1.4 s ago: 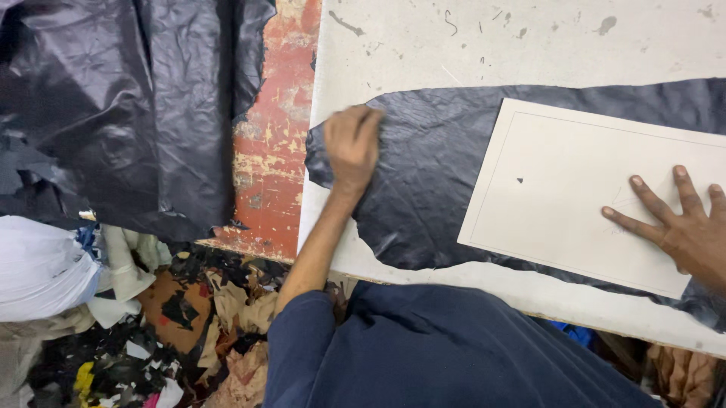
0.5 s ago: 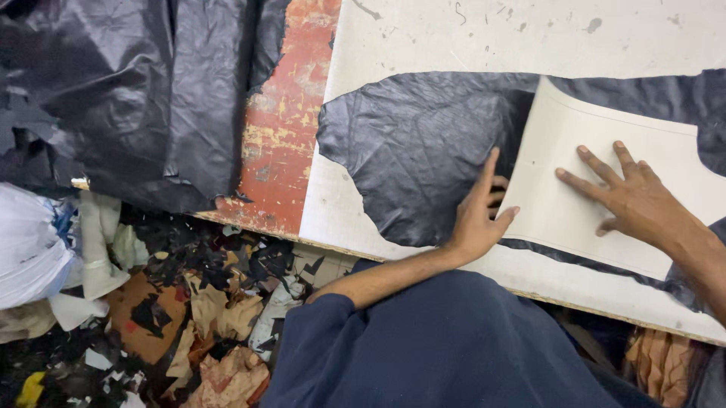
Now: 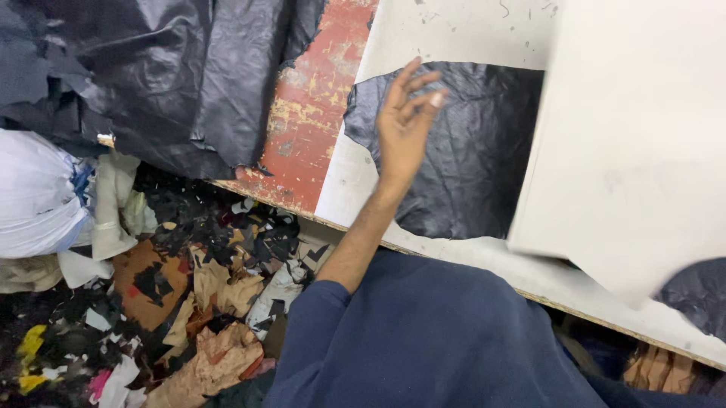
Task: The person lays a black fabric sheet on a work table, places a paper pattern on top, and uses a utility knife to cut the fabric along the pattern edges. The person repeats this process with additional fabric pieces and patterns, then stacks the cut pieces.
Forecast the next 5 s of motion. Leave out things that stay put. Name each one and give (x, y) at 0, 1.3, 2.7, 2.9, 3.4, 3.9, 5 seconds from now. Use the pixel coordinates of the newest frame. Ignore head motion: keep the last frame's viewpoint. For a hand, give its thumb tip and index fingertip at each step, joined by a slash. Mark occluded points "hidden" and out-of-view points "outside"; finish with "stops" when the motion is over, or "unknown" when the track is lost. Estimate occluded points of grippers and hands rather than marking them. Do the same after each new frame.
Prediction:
cream paper pattern: (630, 142) (513, 157) (511, 155) (514, 157) (513, 152) (446, 80) (524, 131)
left hand: (440, 106)/(422, 65) (406, 224)/(390, 206) (407, 213)/(396, 187) (415, 198)/(392, 175) (446, 153)/(406, 119) (459, 180)/(459, 173) (368, 179)/(367, 172)
right hand: (629, 184)/(676, 127) (480, 126)/(488, 96) (472, 192)/(482, 167) (476, 203)/(491, 174) (477, 197)/(490, 169) (494, 241)/(480, 211) (618, 128)/(631, 102)

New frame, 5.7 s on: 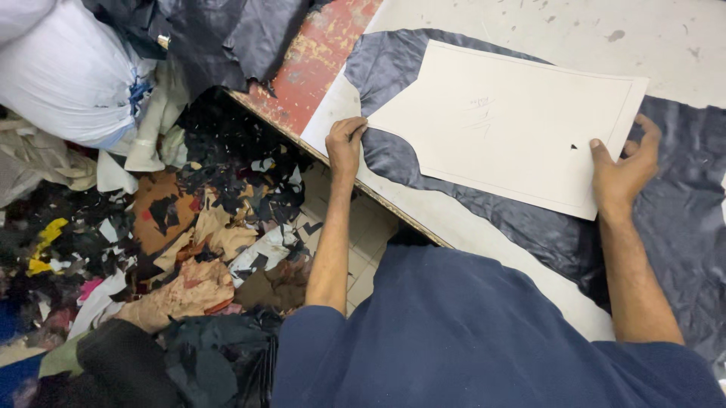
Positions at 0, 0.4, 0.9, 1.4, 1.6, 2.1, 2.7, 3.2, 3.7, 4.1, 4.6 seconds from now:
cream paper pattern: (516, 125) (532, 134) (519, 130) (513, 128) (513, 127) (509, 129) (504, 131) (509, 130) stops
left hand: (364, 127)/(363, 119) (354, 108)/(350, 104) (354, 107)/(354, 99) (364, 109)/(364, 102) (363, 110)/(363, 103) (386, 117)/(382, 119) (415, 120)/(457, 57) (411, 123)/(463, 49) (406, 123)/(456, 47) stops
right hand: (597, 150)/(635, 123) (609, 171)/(652, 147) (596, 170)/(639, 148) (589, 168)/(632, 144) (585, 166)/(629, 142) (575, 164)/(623, 138) (569, 164)/(620, 135) (565, 179)/(598, 156) (568, 303)/(621, 284) (648, 326)/(687, 324) outside

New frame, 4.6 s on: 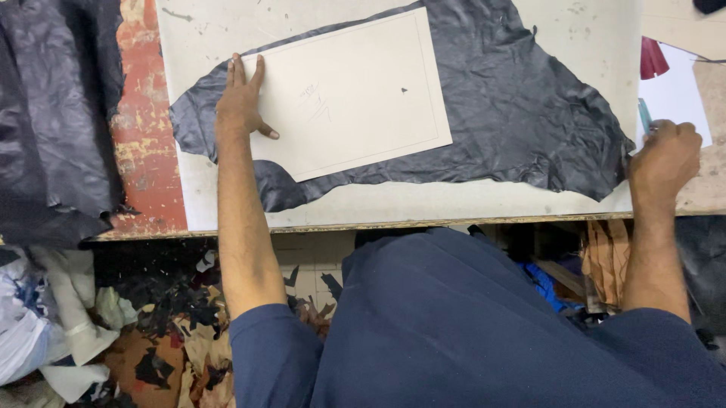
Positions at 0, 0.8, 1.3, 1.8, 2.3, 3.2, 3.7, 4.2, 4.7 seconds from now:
cream paper pattern: (343, 96) (343, 96) (345, 91) (355, 88) (362, 91) (339, 87) (339, 96) stops
teal utility knife: (647, 122) (457, 144) (448, 103) (392, 107) (449, 110) (424, 107) (240, 122) (229, 131) (263, 77)
left hand: (273, 144)/(258, 54) (274, 130)/(259, 52) (277, 82)/(266, 44) (306, 126)/(279, 56) (303, 124)/(281, 60) (292, 148)/(258, 136) (306, 149)/(263, 140) (318, 156)/(274, 145) (314, 163)/(263, 124)
right hand: (652, 145)/(657, 137) (451, 146)/(455, 124) (458, 109)/(455, 99) (409, 109)/(401, 96) (441, 126)/(453, 93) (421, 119)/(426, 80) (268, 122)/(245, 123) (254, 153)/(240, 152) (289, 101)/(273, 107)

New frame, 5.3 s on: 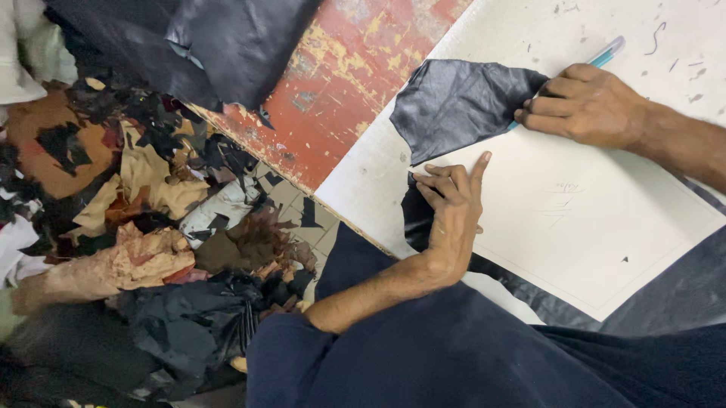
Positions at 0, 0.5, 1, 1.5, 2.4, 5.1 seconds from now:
teal utility knife: (569, 82) (579, 76) (570, 81) (573, 84) outside (531, 244)
small black leather offcut: (459, 104) (461, 96) outside hidden hidden hidden
left hand: (473, 221)/(482, 147) (473, 214)/(487, 138) (472, 169)/(484, 132) (502, 203)/(504, 106) (476, 176)/(481, 81) unknown
right hand: (555, 115)/(529, 113) (556, 84)/(535, 68) (572, 82)/(570, 71) (558, 72)/(554, 57) (722, 205)/(720, 193) (519, 247)/(510, 234)

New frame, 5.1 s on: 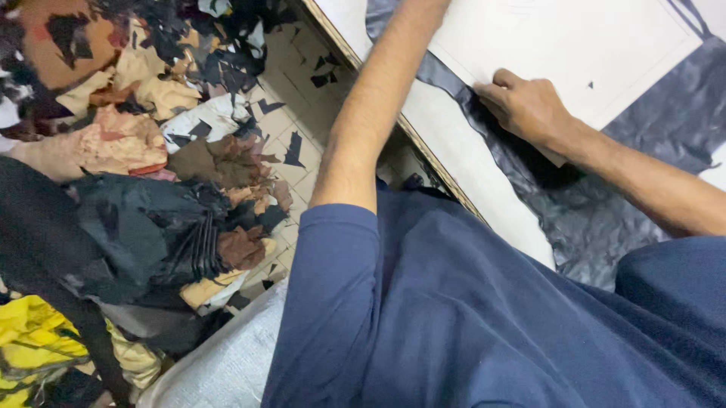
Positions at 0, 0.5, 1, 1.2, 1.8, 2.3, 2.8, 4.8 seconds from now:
cream paper pattern: (556, 45) (556, 45) (556, 45) (556, 45) (556, 45) (556, 45) (556, 45) outside
teal utility knife: (499, 102) (578, 186) (526, 106) outside outside (453, 52) (446, 88) (497, 336)
right hand: (486, 106)/(480, 91) (586, 202)/(570, 176) (529, 114)/(526, 88) (463, 10)/outside outside (448, 54)/(451, 46) (442, 103)/(447, 85) (534, 351)/(536, 345)

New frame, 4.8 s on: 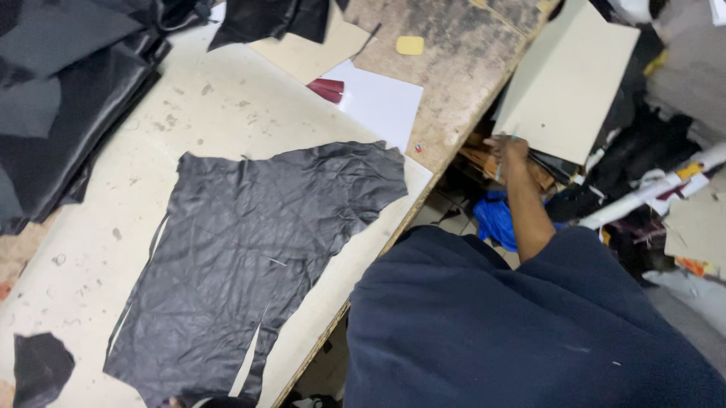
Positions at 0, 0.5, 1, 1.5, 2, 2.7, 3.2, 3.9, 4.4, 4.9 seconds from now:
cream paper pattern: (565, 82) (532, 99) (532, 99) (532, 99) (532, 99) hidden hidden hidden hidden hidden
teal utility knife: (503, 156) (480, 151) (444, 143) (378, 129) hidden hidden hidden hidden hidden hidden
shiny black pointed leather panel: (193, 312) (193, 312) (193, 312) (193, 312) (193, 312) (193, 312) (213, 276) (224, 259) (232, 241) (48, 299)
black leather panel with grey suede back: (272, 17) (272, 17) outside (252, 159) (206, 259) (204, 284) (208, 282) (207, 269) (222, 246) (24, 309)
left hand: (181, 361)/(147, 382) (201, 327)/(162, 348) (251, 248)/(228, 237) (271, 212)/(247, 183) (183, 345)/(185, 349) (165, 362)/(151, 376) (180, 354)/(164, 362) (228, 263)/(185, 249) (199, 276)/(196, 262) outside
right hand: (501, 121)/(495, 120) (377, 56)/(374, 22) outside (288, 125)/(264, 90) (253, 276)/(216, 259) (252, 282)/(230, 279) (249, 287)/(225, 281) (297, 225)/(293, 213) (329, 208)/(325, 195) (337, 208)/(331, 197)

